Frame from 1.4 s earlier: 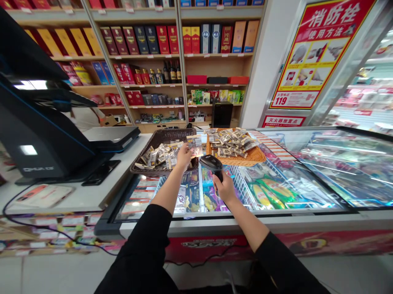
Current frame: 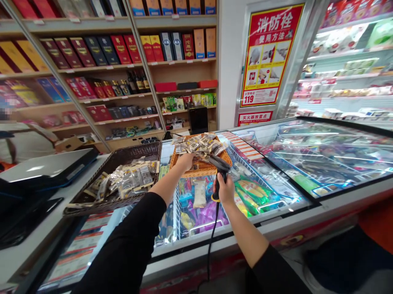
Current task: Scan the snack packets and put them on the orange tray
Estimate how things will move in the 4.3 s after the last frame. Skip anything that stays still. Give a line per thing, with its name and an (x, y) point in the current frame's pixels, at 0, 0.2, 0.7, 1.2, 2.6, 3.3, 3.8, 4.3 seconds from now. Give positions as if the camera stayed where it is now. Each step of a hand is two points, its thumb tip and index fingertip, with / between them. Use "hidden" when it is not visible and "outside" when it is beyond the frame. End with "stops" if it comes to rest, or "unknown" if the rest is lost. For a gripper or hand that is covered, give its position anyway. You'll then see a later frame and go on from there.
black handheld barcode scanner: (221, 167) (218, 169) (173, 186) (176, 186) (226, 165) (191, 175) (180, 183) (180, 183)
small clear snack packet: (192, 153) (178, 155) (150, 164) (154, 166) hidden hidden hidden hidden
left hand: (198, 161)/(195, 160) (179, 155)/(178, 156) (151, 168)/(153, 165) (153, 169)/(155, 164) (206, 162)/(212, 159) (167, 161)/(165, 160) (162, 168)/(163, 162) (162, 168)/(163, 162)
right hand: (219, 173)/(219, 179) (214, 176)/(216, 182) (172, 198)/(175, 199) (175, 199)/(178, 202) (224, 169)/(225, 175) (190, 184)/(192, 188) (179, 196)/(182, 198) (179, 197)/(182, 199)

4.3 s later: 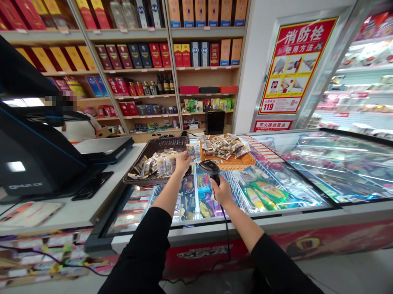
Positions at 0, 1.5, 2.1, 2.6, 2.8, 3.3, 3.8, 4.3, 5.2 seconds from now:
black handheld barcode scanner: (211, 169) (239, 162) (218, 167) (217, 170) (217, 170) (223, 170) (222, 170) (223, 168) (232, 167)
small clear snack packet: hidden (207, 145) (195, 149) (199, 153) (200, 154) (186, 162) hidden hidden hidden
left hand: (194, 156)/(194, 152) (214, 155)/(213, 154) (193, 158)/(195, 157) (194, 159)/(198, 155) (194, 159)/(198, 155) (187, 167)/(189, 158) (181, 158)/(179, 150) (190, 146)/(188, 146) (208, 155)/(207, 150)
right hand: (211, 179)/(212, 182) (237, 166)/(237, 172) (218, 173)/(217, 178) (215, 178)/(215, 181) (215, 179)/(215, 182) (222, 176)/(220, 179) (221, 176)/(220, 180) (222, 172)/(220, 177) (230, 171)/(227, 176)

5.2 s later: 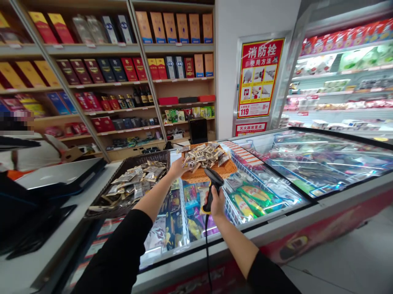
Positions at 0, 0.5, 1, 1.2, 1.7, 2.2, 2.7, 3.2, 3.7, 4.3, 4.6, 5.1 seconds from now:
black handheld barcode scanner: (215, 180) (210, 180) (207, 183) (202, 184) (190, 189) (199, 186) (225, 171) (225, 170) (205, 175) (191, 184) (199, 182) (231, 170)
small clear snack packet: (187, 162) (176, 169) (162, 174) (171, 176) (171, 174) (157, 173) hidden hidden hidden hidden hidden hidden
small clear snack packet: hidden hidden hidden hidden hidden hidden hidden (195, 149) (178, 164) (172, 166) (155, 170) hidden
left hand: (190, 169)/(189, 163) (175, 175)/(174, 170) (172, 175)/(162, 167) (172, 173)/(169, 170) (169, 170)/(169, 168) (155, 172)/(149, 167) (195, 166)/(199, 157) (201, 161)/(200, 155) (175, 165)/(173, 165) (170, 170)/(168, 172) (156, 174)/(151, 167) (200, 169)/(202, 158)
right hand: (213, 185)/(211, 189) (208, 188)/(208, 192) (205, 190)/(206, 193) (201, 193)/(202, 196) (192, 202)/(192, 201) (197, 197)/(199, 199) (223, 175)/(224, 181) (223, 174)/(224, 181) (204, 187)/(205, 190) (192, 195)/(194, 199) (198, 191)/(200, 196) (229, 173)/(230, 180)

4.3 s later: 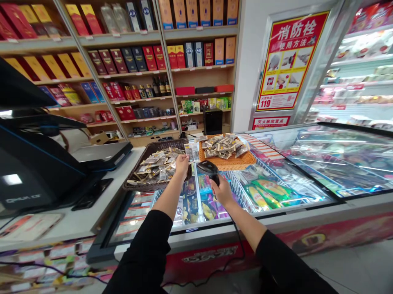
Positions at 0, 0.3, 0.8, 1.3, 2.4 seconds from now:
black handheld barcode scanner: (209, 170) (218, 168) (249, 160) (249, 158) (221, 165)
small clear snack packet: (192, 152) (176, 154) hidden hidden hidden
small clear snack packet: hidden hidden hidden (226, 152) (202, 154)
left hand: (189, 155)/(187, 157) (177, 158)/(173, 152) (217, 157)/(219, 148) (223, 158)/(227, 152) (199, 158)/(199, 159)
right hand: (210, 179)/(211, 183) (217, 177)/(217, 181) (247, 163)/(247, 170) (246, 161)/(246, 168) (220, 174)/(219, 178)

